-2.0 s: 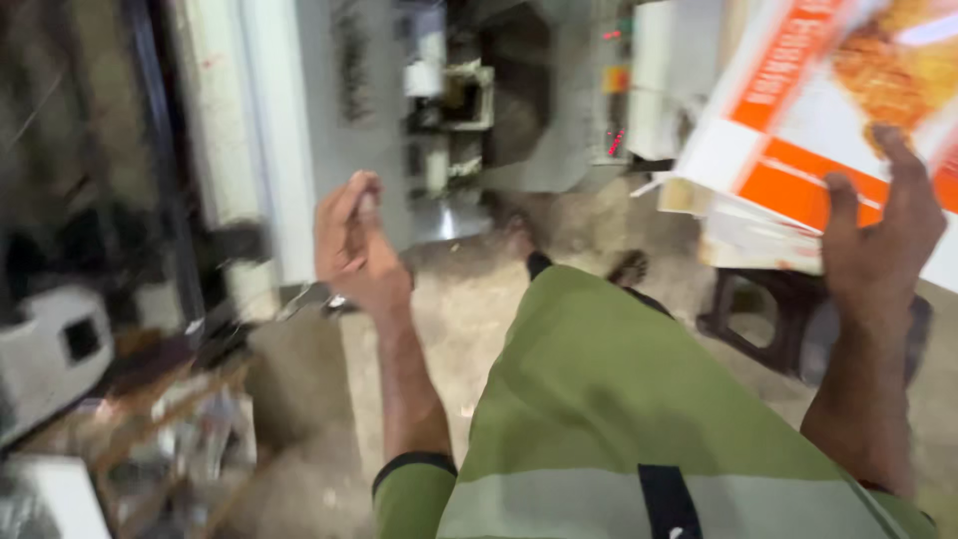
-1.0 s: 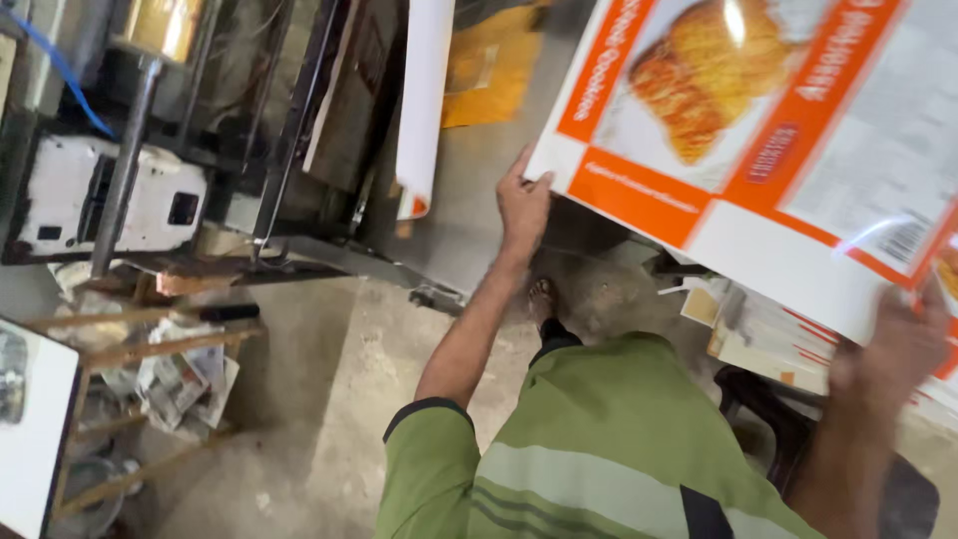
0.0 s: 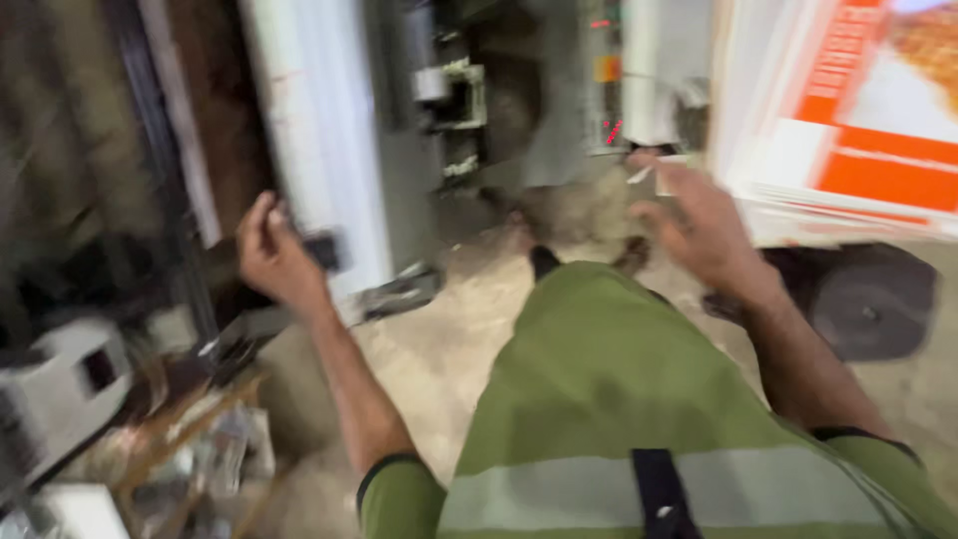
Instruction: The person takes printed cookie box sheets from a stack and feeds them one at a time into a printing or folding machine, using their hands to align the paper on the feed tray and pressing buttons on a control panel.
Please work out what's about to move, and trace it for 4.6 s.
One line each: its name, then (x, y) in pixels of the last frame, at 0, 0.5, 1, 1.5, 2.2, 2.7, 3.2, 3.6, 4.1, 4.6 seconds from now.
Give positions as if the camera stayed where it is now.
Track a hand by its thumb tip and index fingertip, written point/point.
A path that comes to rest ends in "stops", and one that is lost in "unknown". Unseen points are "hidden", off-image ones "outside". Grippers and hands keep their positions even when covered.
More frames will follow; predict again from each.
printed cookie box sheet: (883, 97) outside (903, 39) (482, 76) hidden hidden hidden hidden hidden hidden
printed cookie box sheet: hidden hidden hidden (791, 153) (791, 153) outside (834, 36) (519, 58) (448, 96) hidden
printed cookie box sheet: hidden hidden hidden hidden hidden hidden hidden (822, 137) (861, 108) (902, 78)
left hand: (279, 220)/(275, 206) (748, 110)/(728, 71) (587, 97)/(563, 46) (404, 214)/(391, 200) (279, 189)/(270, 178) (737, 125)/(714, 87) (598, 102)/(573, 54) (416, 201)/(403, 183) (362, 204)/(354, 201) (556, 112)/(548, 90)
right hand: (645, 220)/(650, 169) (920, 178)/outside (946, 220)/outside (599, 159)/(616, 132) (703, 257)/(675, 248) (913, 192)/outside (956, 232)/outside (624, 148)/(647, 117) (558, 170)/(566, 132) (957, 166)/outside

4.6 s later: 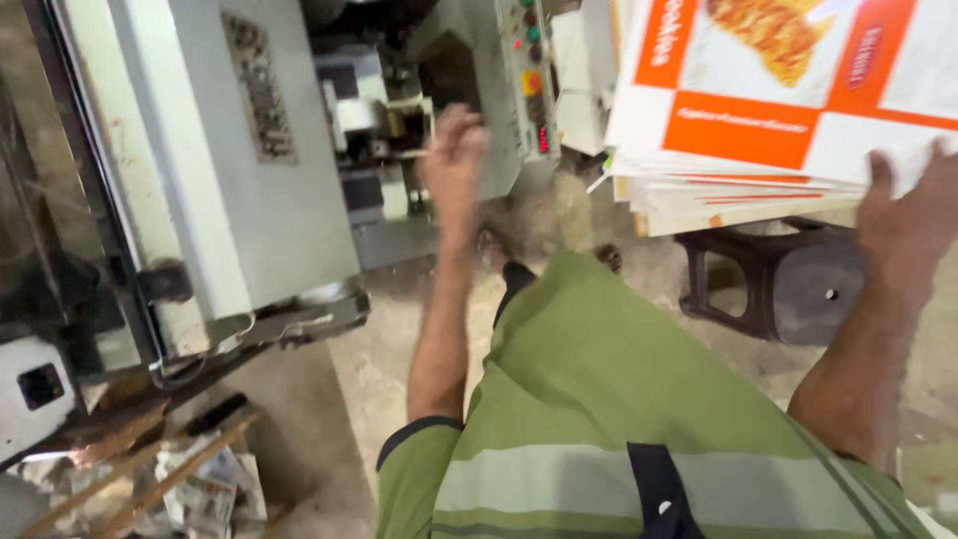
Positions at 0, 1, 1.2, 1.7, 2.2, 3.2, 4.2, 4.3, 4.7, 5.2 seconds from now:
printed cookie box sheet: (808, 82) (488, 52) (450, 80) (368, 114) hidden hidden hidden hidden hidden hidden
printed cookie box sheet: hidden (684, 132) (684, 132) (765, 100) (829, 74) (500, 69) hidden hidden hidden hidden
printed cookie box sheet: hidden hidden hidden hidden hidden (802, 95) (802, 95) (839, 83) (798, 56) (662, 11)
left hand: (478, 130)/(470, 110) (387, 193)/(372, 175) (381, 212)/(367, 198) (327, 225)/(321, 220) (538, 124)/(520, 97) (388, 199)/(367, 180) (324, 173)/(320, 158) (452, 137)/(449, 123) (640, 122)/(617, 90) (433, 156)/(403, 127)
right hand: (869, 165)/(931, 137) (607, 143)/(625, 107) (560, 154)/(571, 125) (498, 185)/(496, 158) (897, 172)/outside (625, 150)/(636, 118) (764, 147)/(807, 107) (881, 165)/(946, 134) (843, 191)/(887, 179) (800, 179)/(808, 151)

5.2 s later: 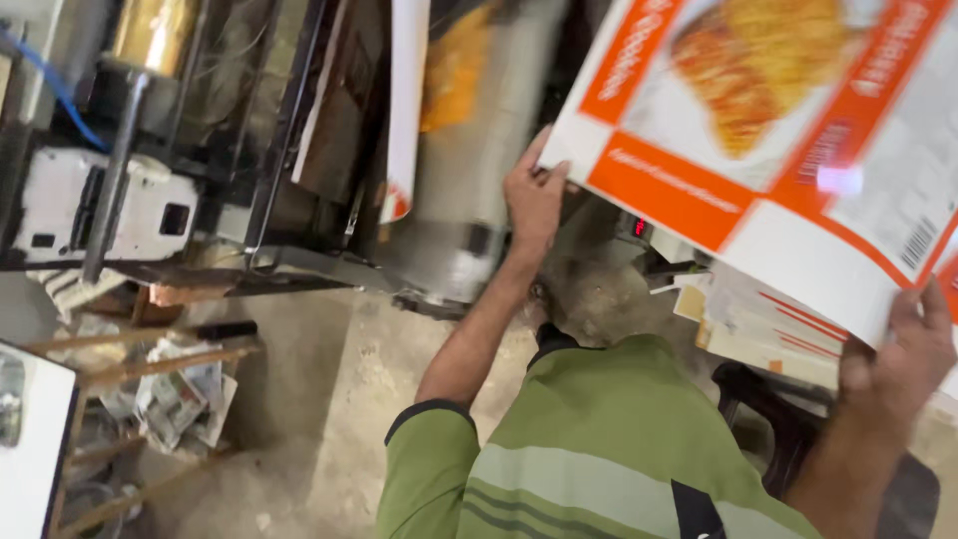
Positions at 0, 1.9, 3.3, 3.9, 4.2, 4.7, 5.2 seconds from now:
printed cookie box sheet: hidden hidden (908, 166) outside (826, 126) (579, 106) (405, 72)
left hand: (567, 165)/(551, 132) (747, 129)/(745, 93) (440, 132)/(441, 117) (743, 159)/(741, 131) (598, 149)/(588, 114) (466, 209)/(461, 195) (419, 185)/(419, 175)
right hand: (902, 301)/(917, 279) outside (844, 220)/(857, 206) (943, 345)/outside (884, 319)/(901, 304) (645, 209)/(666, 191) (562, 182)/(567, 162)

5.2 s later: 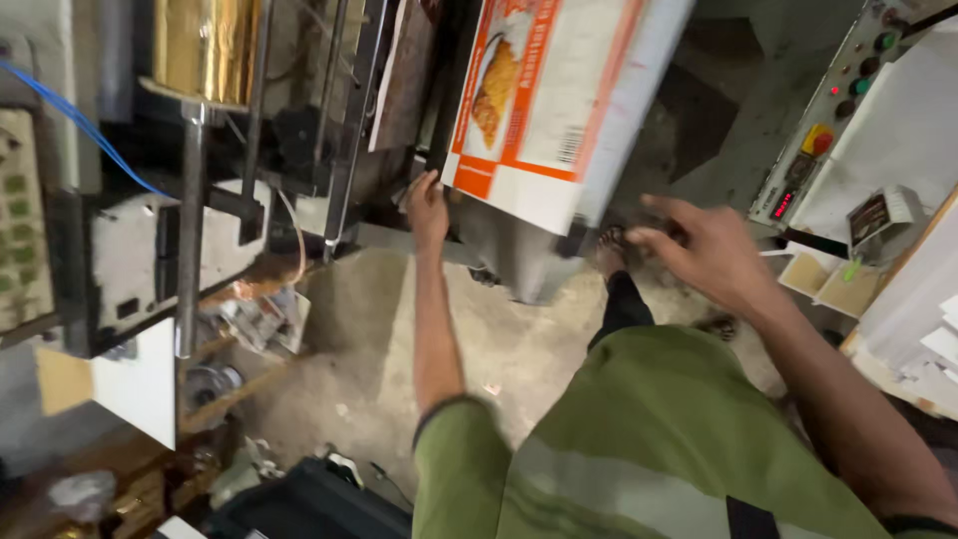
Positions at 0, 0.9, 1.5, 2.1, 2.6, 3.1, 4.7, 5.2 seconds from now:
printed cookie box sheet: (546, 90) (546, 90) (546, 90) (546, 90) (496, 41) (614, 6) outside (951, 266)
left hand: (445, 187)/(444, 174) (367, 382)/(369, 390) (186, 260)/(187, 264) (512, 222)/(494, 203) (526, 81)/(510, 45) (583, 154)/(590, 115) unknown
right hand: (647, 234)/(653, 200) (736, 349)/(734, 318) (592, 133)/(617, 110) (668, 200)/(701, 166) (683, 198)/(719, 166) (719, 194)/(744, 173) outside outside

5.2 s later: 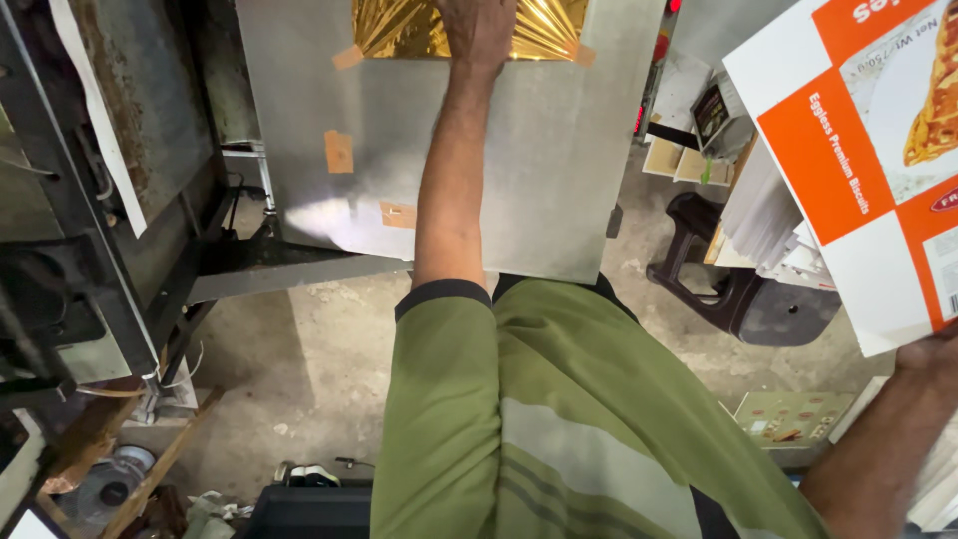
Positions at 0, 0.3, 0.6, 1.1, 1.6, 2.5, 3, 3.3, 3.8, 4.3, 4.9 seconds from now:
printed cookie box sheet: (876, 157) (863, 165) (864, 179) (893, 155) (861, 163) outside outside hidden outside outside outside
right hand: outside/(935, 255) outside/(928, 268) outside/(922, 269) outside/(923, 245) (954, 281)/(919, 247) outside outside outside (694, 496)/(672, 525) (672, 402)/(668, 412) (749, 355)/(764, 380)

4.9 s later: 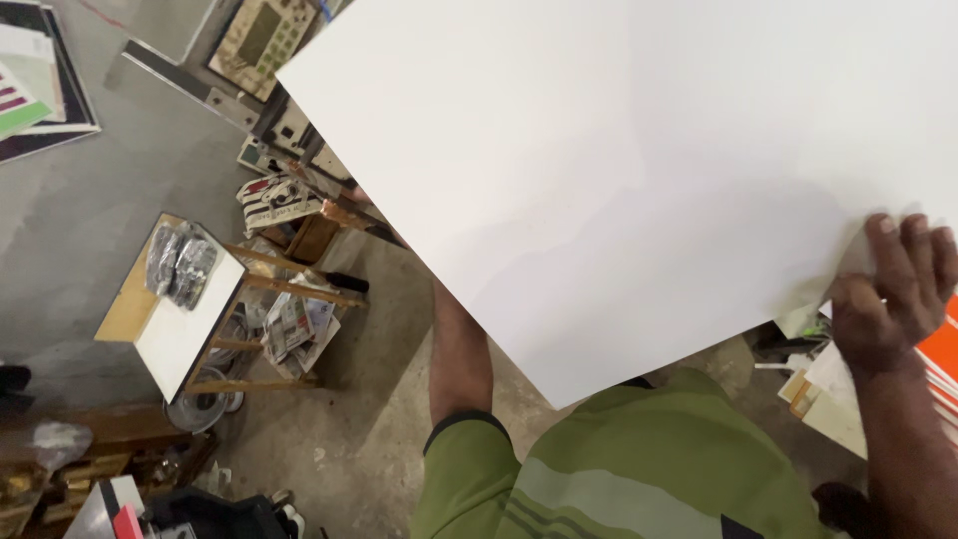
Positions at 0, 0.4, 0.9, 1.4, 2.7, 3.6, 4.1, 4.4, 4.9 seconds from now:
printed cookie box sheet: (629, 150) (532, 133) (485, 131) (513, 132) (613, 175) (631, 187) (635, 173) (630, 180) (631, 187)
left hand: (372, 185)/(399, 142) (382, 216)/(358, 190) (349, 262)/(312, 238) (353, 278)/(324, 245) (415, 253)/(400, 221) (440, 246)/(420, 212) (436, 254)/(420, 222) stops
right hand: (847, 262)/(852, 281) (742, 175)/(751, 193) (687, 159)/(671, 157) (713, 213)/(701, 203) (794, 297)/(785, 295) (793, 300)/(785, 283) (821, 310)/(799, 296) (826, 316)/(804, 300) (813, 313)/(805, 300)

